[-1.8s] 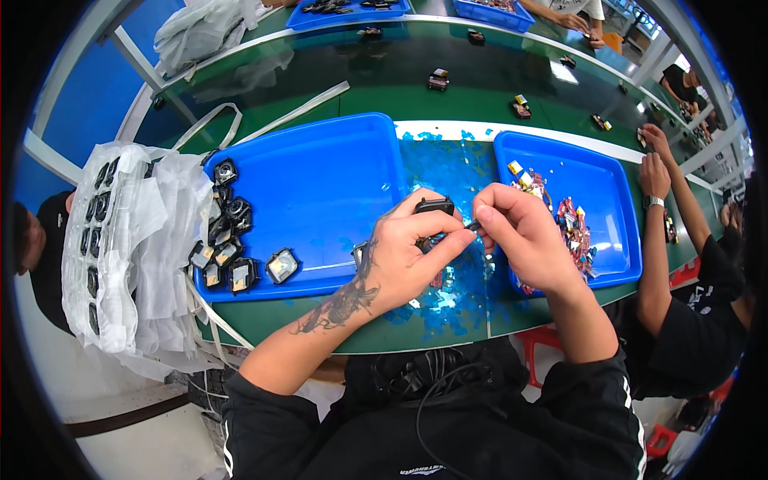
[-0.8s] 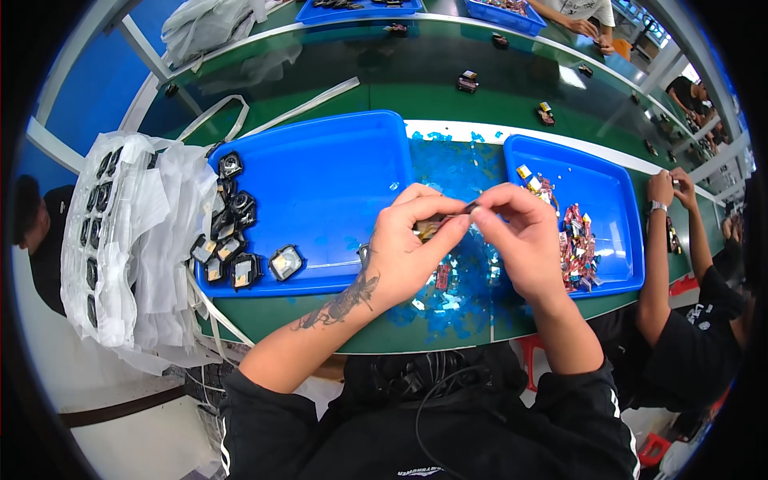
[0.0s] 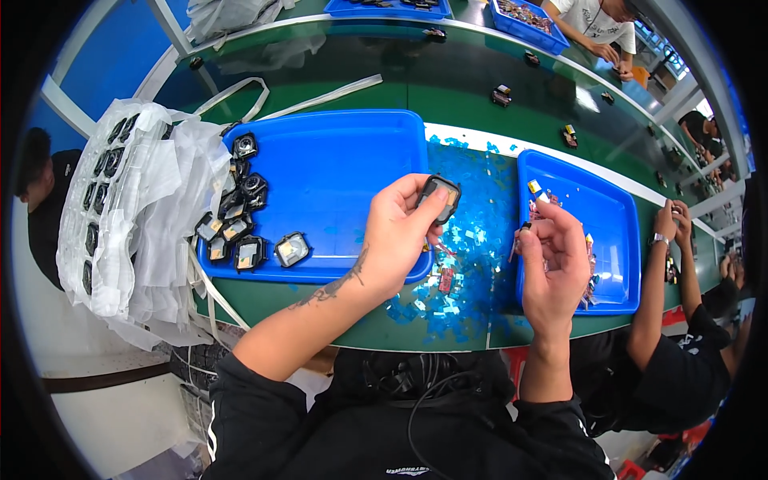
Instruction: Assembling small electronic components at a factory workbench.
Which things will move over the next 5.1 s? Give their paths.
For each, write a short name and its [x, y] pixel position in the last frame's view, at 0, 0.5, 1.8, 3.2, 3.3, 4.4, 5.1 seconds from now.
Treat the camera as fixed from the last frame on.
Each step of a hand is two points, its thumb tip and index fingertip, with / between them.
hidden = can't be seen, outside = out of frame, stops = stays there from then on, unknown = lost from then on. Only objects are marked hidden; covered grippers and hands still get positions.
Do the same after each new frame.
black plastic watch casing: [439, 198] [495, 223] [533, 239] [520, 238] [519, 238] [505, 241] [488, 105]
red circuit board with battery: [518, 242] [505, 254] [526, 271] [522, 246] [520, 246] [505, 251] [485, 110]
left hand: [445, 193]/[446, 190] [479, 234]/[494, 207] [487, 255]/[508, 213] [486, 260]/[491, 240] [486, 260]/[492, 237] [486, 257]/[501, 215] [401, 230]/[401, 200]
right hand: [526, 235]/[531, 220] [503, 232]/[509, 220] [501, 243]/[533, 249] [496, 254]/[517, 236] [497, 254]/[519, 234] [491, 260]/[511, 215] [482, 118]/[496, 98]

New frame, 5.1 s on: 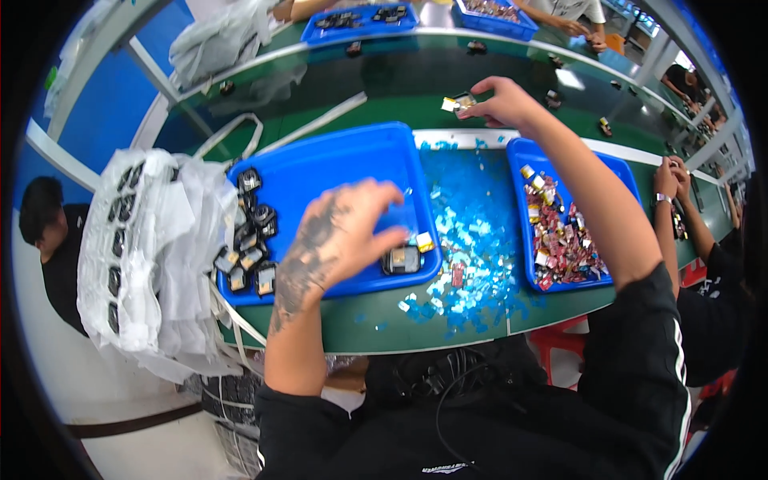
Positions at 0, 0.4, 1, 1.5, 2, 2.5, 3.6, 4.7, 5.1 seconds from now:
black plastic watch casing: [466, 104] [470, 105] [574, 122] stops
red circuit board with battery: [463, 109] [469, 108] [573, 124] stops
black plastic watch casing: hidden [402, 242] [402, 200] [410, 185] [444, 199] [449, 204] [475, 209] [483, 207] [489, 213]
red circuit board with battery: hidden hidden [457, 243] [483, 203] [476, 241] [481, 245] [489, 256] [494, 248] [483, 246]
left hand: [404, 235]/[399, 207] [403, 238]/[400, 223] [398, 194]/[403, 183] [442, 199]/[448, 186] [476, 234]/[470, 223] [474, 241]/[471, 229] [475, 232]/[470, 186] [473, 231]/[480, 195] [474, 233]/[483, 203]
right hand: [463, 118]/[474, 97] [473, 110]/[484, 91] [465, 259]/[466, 240] [494, 212]/[494, 207] [495, 213]/[494, 197] [484, 226]/[486, 225] [486, 225]/[473, 211] [487, 224]/[490, 219] [494, 226]/[507, 231]

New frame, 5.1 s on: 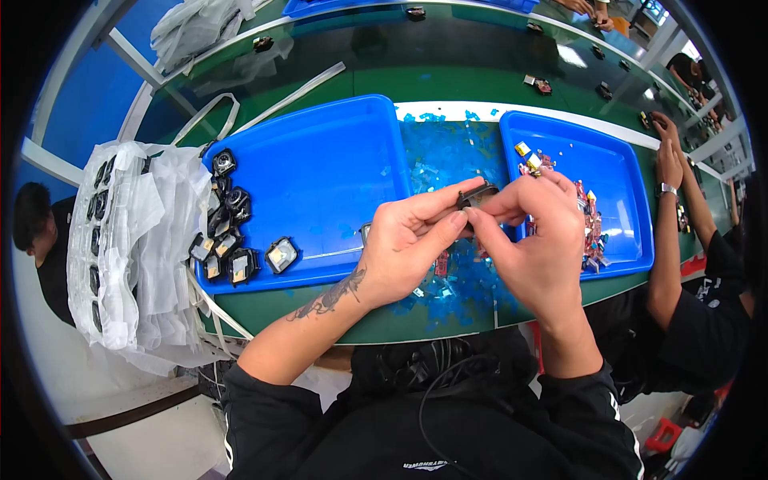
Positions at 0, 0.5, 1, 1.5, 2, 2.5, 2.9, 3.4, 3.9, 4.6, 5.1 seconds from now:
black plastic watch casing: [478, 197] [459, 190] [471, 206] [474, 205] [466, 214] [471, 209] [477, 220] [466, 80] [468, 86] stops
red circuit board with battery: [470, 234] [467, 230] [474, 240] [485, 242] [488, 231] [477, 225] [478, 228] [467, 89] stops
black plastic watch casing: [366, 234] [366, 234] [366, 234] [366, 234] [366, 234] [366, 234] [366, 234] [387, 232] [386, 166] [433, 204] [427, 208]
red circuit board with battery: hidden hidden hidden hidden hidden hidden hidden hidden hidden [489, 236] [467, 227]
left hand: [461, 218]/[473, 183] [451, 200]/[467, 166] [456, 226]/[478, 198] [459, 240]/[477, 217] [462, 238]/[464, 230] [465, 237]/[480, 204] [467, 236]/[487, 201] [390, 225]/[389, 198] [395, 166]/[390, 157] [466, 235]/[475, 216] [466, 232]/[462, 223]
right hand: [484, 211]/[499, 218] [484, 238]/[495, 221] [494, 239]/[497, 223] [499, 232]/[494, 223] [487, 239]/[494, 225] [486, 231]/[506, 211] [483, 227]/[505, 200] [474, 93]/[479, 71] [484, 116]/[486, 113] [493, 230]/[488, 219] [491, 224]/[493, 220]

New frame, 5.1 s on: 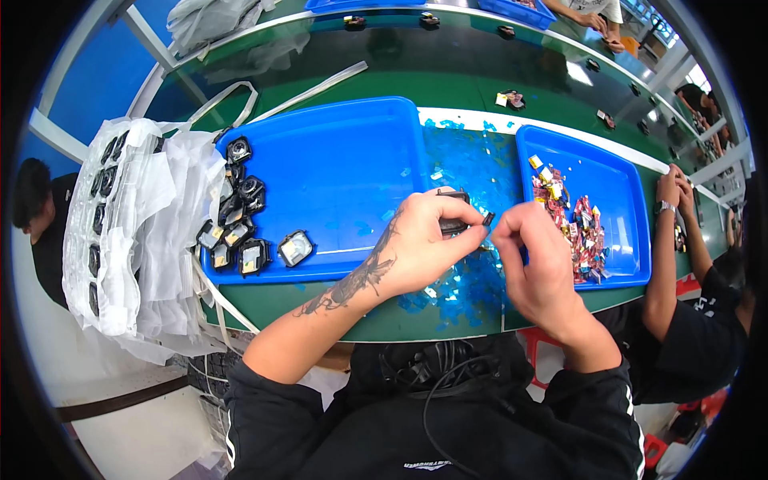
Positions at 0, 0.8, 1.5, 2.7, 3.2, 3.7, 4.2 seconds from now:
black plastic watch casing: [454, 211] [480, 199] [497, 203] [511, 211] [503, 231] [503, 217] [505, 221]
red circuit board with battery: [484, 233] [488, 232] [496, 236] [516, 243] [524, 244] [509, 232] [508, 227]
left hand: [483, 238]/[478, 229] [472, 214]/[480, 179] [484, 222]/[495, 189] [482, 242]/[509, 214] [490, 258]/[498, 242] [488, 250]/[495, 218] [492, 240]/[499, 185]
right hand: [506, 231]/[510, 228] [495, 232]/[489, 214] [500, 223]/[505, 212] [519, 240]/[517, 221] [522, 246]/[524, 240] [505, 236]/[525, 220] [505, 233]/[523, 202]

